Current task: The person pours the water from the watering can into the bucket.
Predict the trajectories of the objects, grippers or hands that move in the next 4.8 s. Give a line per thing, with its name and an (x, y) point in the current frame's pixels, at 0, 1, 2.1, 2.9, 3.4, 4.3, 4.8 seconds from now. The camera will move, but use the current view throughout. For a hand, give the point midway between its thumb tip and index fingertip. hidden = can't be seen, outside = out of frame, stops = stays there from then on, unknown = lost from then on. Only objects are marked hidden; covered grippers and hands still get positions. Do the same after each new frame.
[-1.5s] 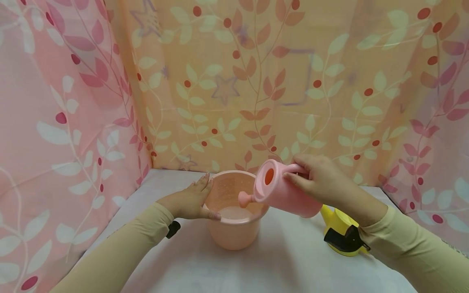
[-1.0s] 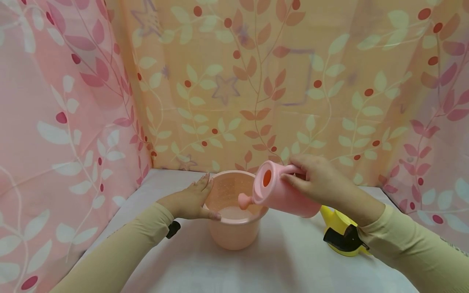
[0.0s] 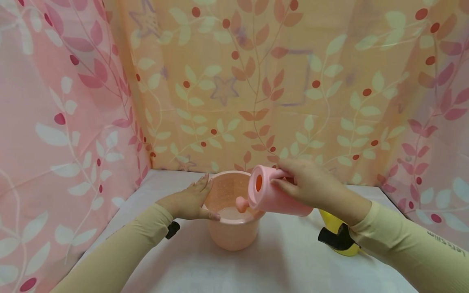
right hand: (272, 180) (276, 186) (278, 184) (278, 185) stops

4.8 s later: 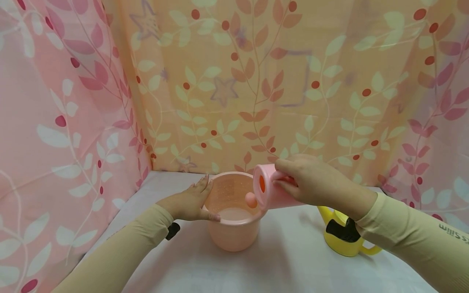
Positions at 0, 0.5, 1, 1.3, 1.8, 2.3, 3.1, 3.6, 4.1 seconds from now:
pink watering can: (281, 186) (281, 187) (283, 185) (288, 183) (295, 181) (305, 182) (318, 187) (316, 194) (315, 203)
right hand: (280, 184) (280, 185) (284, 182) (290, 179) (299, 173) (316, 173) (339, 177) (337, 187) (337, 199)

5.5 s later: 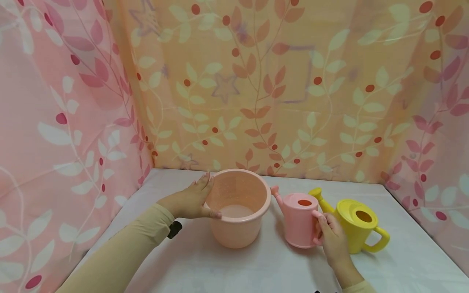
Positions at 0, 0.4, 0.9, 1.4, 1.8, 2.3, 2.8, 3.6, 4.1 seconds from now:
right hand: (318, 217) (311, 226) (306, 232) (308, 229) (322, 217) (353, 211) (378, 215) (380, 229) (374, 237)

